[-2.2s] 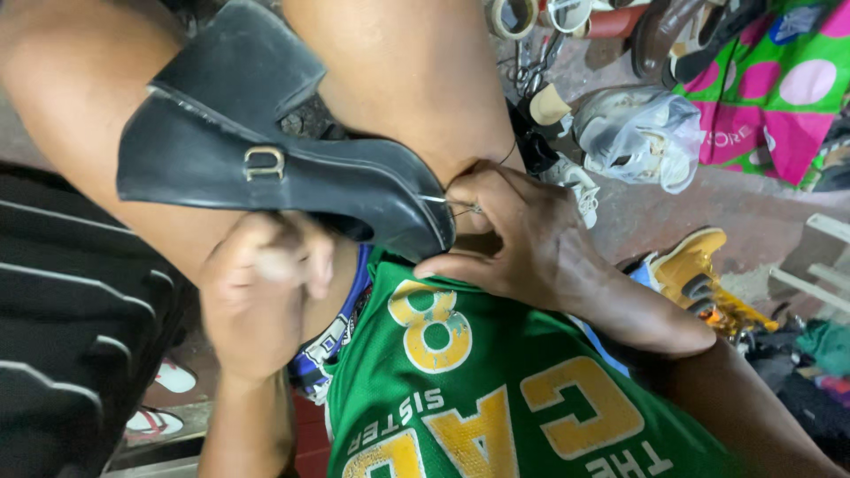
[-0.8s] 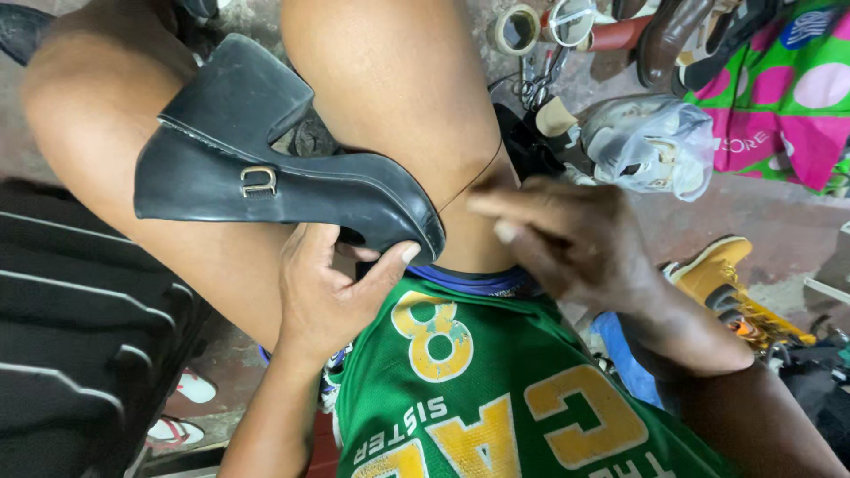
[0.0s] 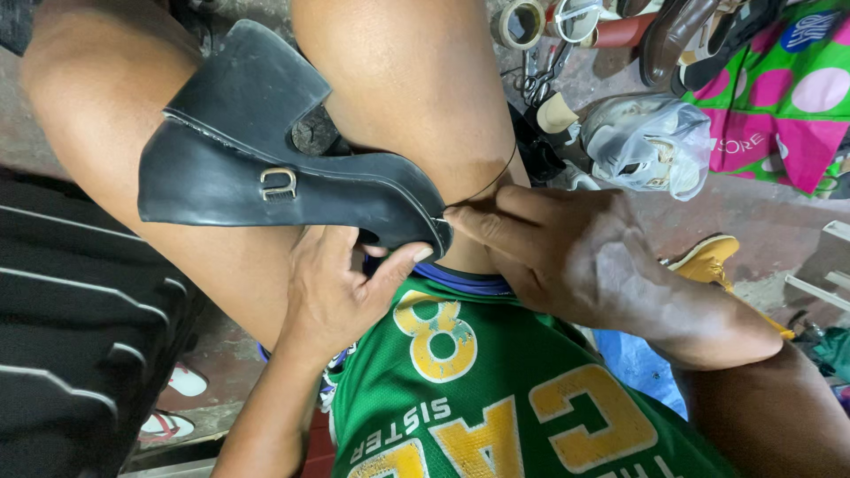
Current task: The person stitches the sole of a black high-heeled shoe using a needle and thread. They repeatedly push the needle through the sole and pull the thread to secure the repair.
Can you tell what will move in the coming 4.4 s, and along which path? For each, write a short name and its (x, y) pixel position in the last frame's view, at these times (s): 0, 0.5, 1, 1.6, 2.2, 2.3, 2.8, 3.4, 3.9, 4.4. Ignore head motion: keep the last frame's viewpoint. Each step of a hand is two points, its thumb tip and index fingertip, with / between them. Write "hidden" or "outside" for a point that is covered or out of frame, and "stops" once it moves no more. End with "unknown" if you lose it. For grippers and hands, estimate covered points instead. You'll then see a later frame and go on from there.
black high-heeled shoe with buckle: (267, 163) (288, 171) (276, 161) (297, 164) (302, 160) (288, 162) (286, 161) (284, 154) (282, 159) (273, 151)
stitching awl with brass-colored handle: (454, 222) (443, 221) (441, 220) (502, 210) (504, 209) (501, 210) (460, 223) (457, 221) (464, 212) (534, 183)
black thread: (489, 183) hidden hidden hidden (305, 291) hidden hidden hidden (457, 209) (468, 197)
left hand: (423, 247)/(394, 209) (427, 243)/(400, 213) (421, 247)/(394, 213) (352, 274)/(348, 245) (283, 282)/(297, 285) (285, 271)/(303, 270) (381, 241)/(348, 255) (382, 236)/(373, 243) (380, 238)/(370, 238) (370, 231)/(360, 216)
right hand: (496, 234)/(459, 208) (483, 235)/(456, 214) (444, 223)/(461, 212) (466, 227)/(479, 210) (472, 226)/(484, 209) (468, 231)/(479, 210) (472, 227)/(479, 218) (471, 220)/(469, 216) (458, 232)/(519, 209) (489, 199)/(558, 175)

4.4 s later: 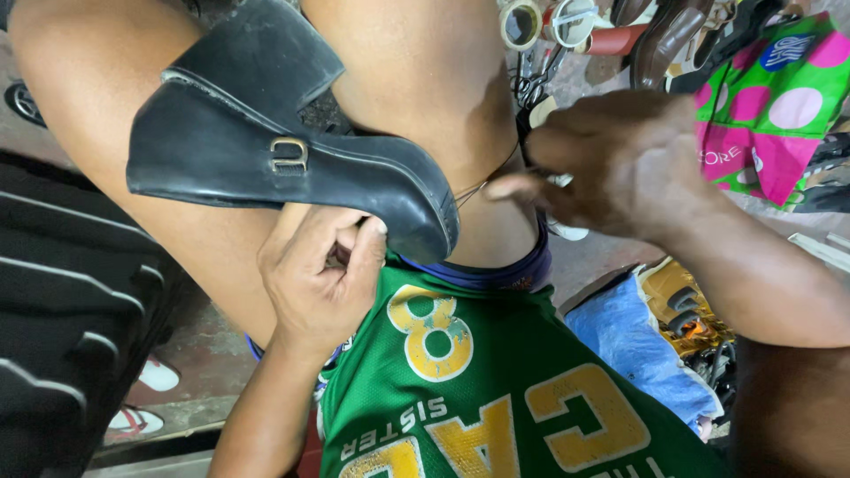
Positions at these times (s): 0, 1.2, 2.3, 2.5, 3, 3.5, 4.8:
stitching awl with brass-colored handle: (538, 178) (540, 199) (477, 242) (528, 229) (472, 234) (476, 225) (527, 225)
black thread: (473, 190) (486, 198) (468, 187) (467, 226) (453, 228) (237, 245) (471, 229)
left hand: (373, 221)/(364, 205) (436, 267)/(451, 197) (467, 265)/(436, 164) (332, 251)/(342, 228) (367, 242)/(317, 261) (208, 270)/(189, 291) (351, 234)/(325, 262)
right hand: (493, 193)/(562, 170) (525, 217)/(532, 216) (494, 227)/(482, 197) (526, 240)/(507, 187) (408, 266)/(442, 189) (418, 261)/(444, 189) (488, 234)/(498, 236)

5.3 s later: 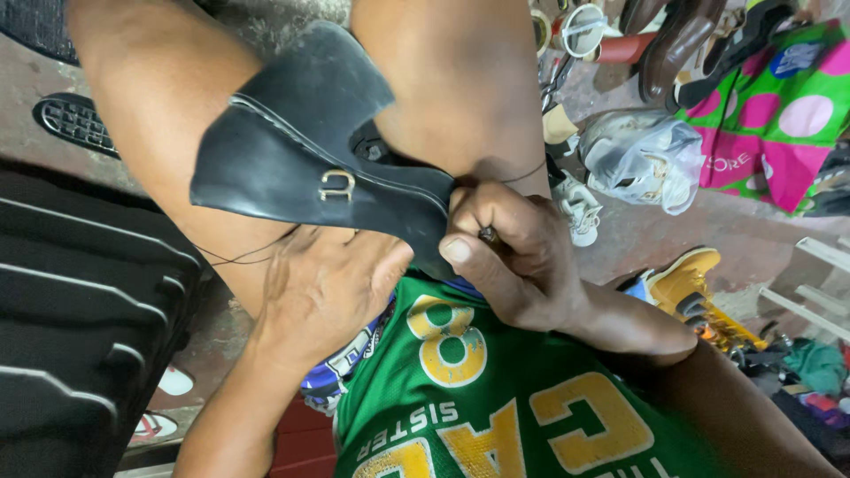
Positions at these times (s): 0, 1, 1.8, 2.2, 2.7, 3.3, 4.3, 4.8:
black high-heeled shoe with buckle: (321, 162) (302, 156) (308, 167) (313, 173) (303, 160) (350, 142) (325, 170) (299, 165)
stitching awl with brass-colored handle: (487, 234) (479, 224) (463, 223) (451, 226) (486, 216) (515, 184) (476, 212) (441, 233)
black thread: (505, 181) (502, 189) (256, 253) (259, 258) (300, 250) hidden hidden hidden
left hand: (404, 252)/(402, 224) (432, 249)/(413, 210) (434, 247)/(409, 217) (434, 241)/(413, 216) (266, 278)/(274, 285) (278, 314)/(266, 312) (376, 246)/(379, 227) (380, 239)/(344, 259)
right hand: (454, 237)/(472, 251) (513, 234)/(494, 211) (509, 245)/(477, 216) (480, 238)/(468, 221) (459, 224)/(483, 210) (488, 206)/(494, 179) (441, 247)/(458, 233) (479, 240)/(467, 226)

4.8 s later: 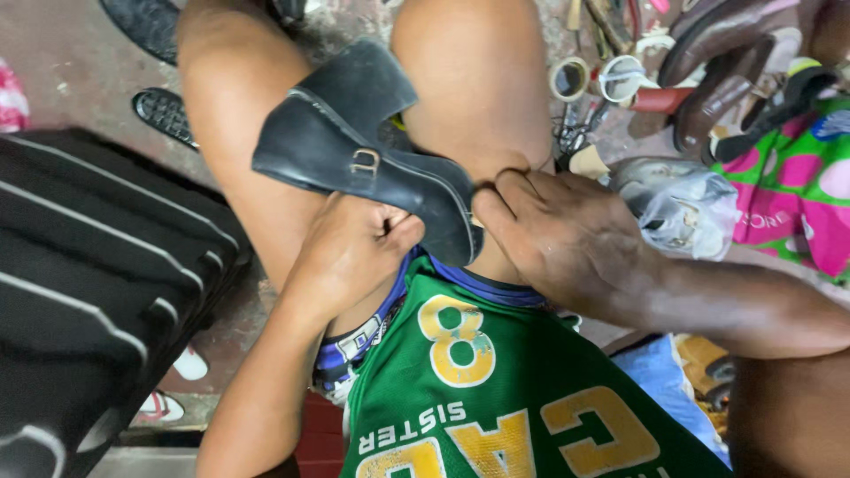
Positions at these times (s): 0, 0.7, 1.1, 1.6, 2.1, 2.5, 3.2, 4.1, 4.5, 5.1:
stitching awl with brass-colored handle: (477, 220) (573, 212) (517, 244) (587, 234) (537, 248) (503, 258) (510, 232) (509, 224) (542, 241) (520, 214)
black thread: hidden (505, 208) (516, 193) (512, 243) (499, 265) (519, 192) (498, 208) (283, 238) (505, 213) (543, 170)
left hand: (419, 224)/(385, 237) (436, 248)/(408, 233) (474, 230)/(479, 221) (484, 264)/(495, 192) (505, 271)/(473, 169) (489, 263)/(464, 192) (396, 234)/(358, 255) (423, 223)/(414, 211) (417, 215)/(390, 238) (429, 224)/(422, 201)
right hand: (511, 231)/(501, 216) (531, 216)/(602, 213) (500, 280)/(523, 239) (534, 248)/(547, 236) (801, 67)/(803, 59) (541, 239)/(534, 205) (446, 257)/(483, 191) (457, 263)/(484, 181) (489, 276)/(514, 187) (488, 219)/(496, 228)

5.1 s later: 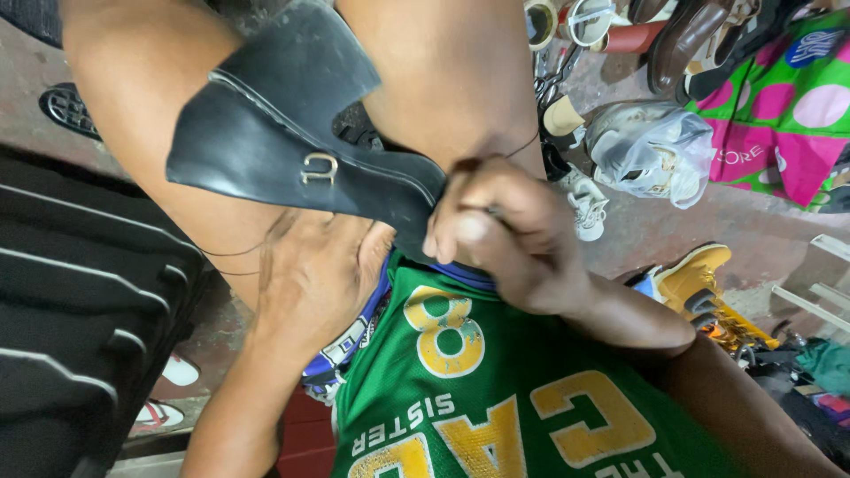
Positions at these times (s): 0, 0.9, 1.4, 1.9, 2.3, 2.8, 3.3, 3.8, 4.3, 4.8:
black high-heeled shoe with buckle: (304, 146) (311, 144) (297, 154) (295, 157) (295, 163) (303, 165) (302, 171) (341, 161) (309, 167) (293, 160)
stitching awl with brass-colored handle: (491, 210) (507, 145) (465, 208) (457, 212) (444, 207) (437, 209) (442, 219) (498, 196) (452, 212) (445, 206)
black thread: (511, 154) (234, 261) (233, 267) (236, 268) (236, 268) (243, 265) (298, 264) (344, 263) hidden hidden
left hand: (394, 223)/(382, 200) (387, 230)/(378, 222) (381, 221)/(372, 205) (386, 211)/(376, 201) (387, 205)/(376, 198) (382, 207)/(385, 201) (317, 247)/(309, 253) (339, 272)/(310, 263) (362, 233)/(366, 224) (378, 235)/(354, 257)
right hand: (456, 220)/(466, 227) (487, 168)/(482, 193) (502, 222)/(475, 200) (506, 221)/(462, 195) (502, 222)/(459, 199) (480, 227)/(450, 203) (445, 220)/(457, 196) (460, 206)/(473, 188) (464, 209)/(467, 198) (458, 212)/(466, 200)

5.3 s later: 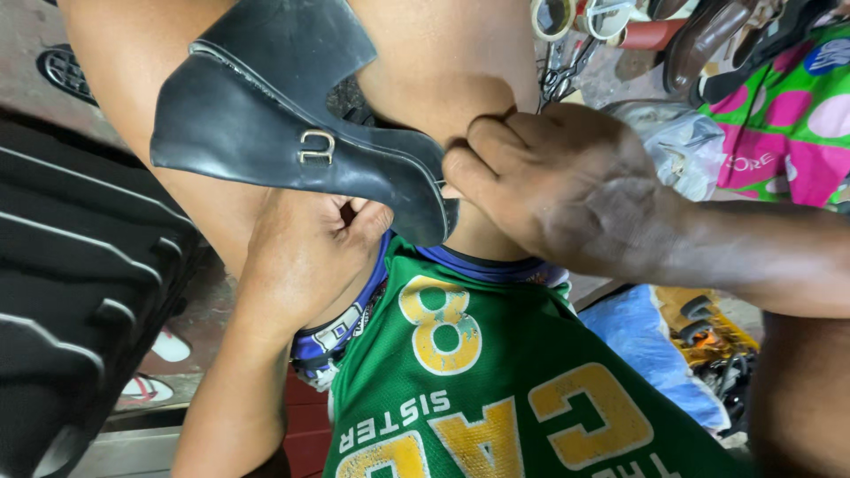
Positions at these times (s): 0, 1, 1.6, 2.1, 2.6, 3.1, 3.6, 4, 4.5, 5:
black high-heeled shoe with buckle: (300, 126) (313, 114) (303, 131) (298, 118) (317, 112) (311, 123) (308, 123) (315, 117) (311, 118) (309, 121)
stitching awl with brass-colored handle: (446, 185) (510, 209) (542, 204) (509, 207) (480, 209) (472, 222) (480, 206) (489, 203) (539, 234) (578, 204)
black thread: hidden (501, 172) (464, 209) (486, 177) (525, 143) (496, 168) (270, 224) (234, 222) (234, 215) (494, 205)
left hand: (386, 206)/(370, 214) (459, 207)/(459, 195) (458, 233)/(446, 154) (461, 231)/(389, 121) (475, 226)/(415, 113) (381, 204)/(375, 191) (187, 223)/(170, 264) (392, 207)/(386, 178) (375, 199)/(359, 226) (385, 207)/(385, 185)
right hand: (469, 186)/(471, 163) (498, 231)/(509, 171) (497, 235)/(504, 211) outside (493, 214)/(490, 162) (407, 265)/(447, 170) (415, 241)/(443, 158) (422, 233)/(448, 149) (481, 265)/(501, 160) (507, 209)/(518, 218)

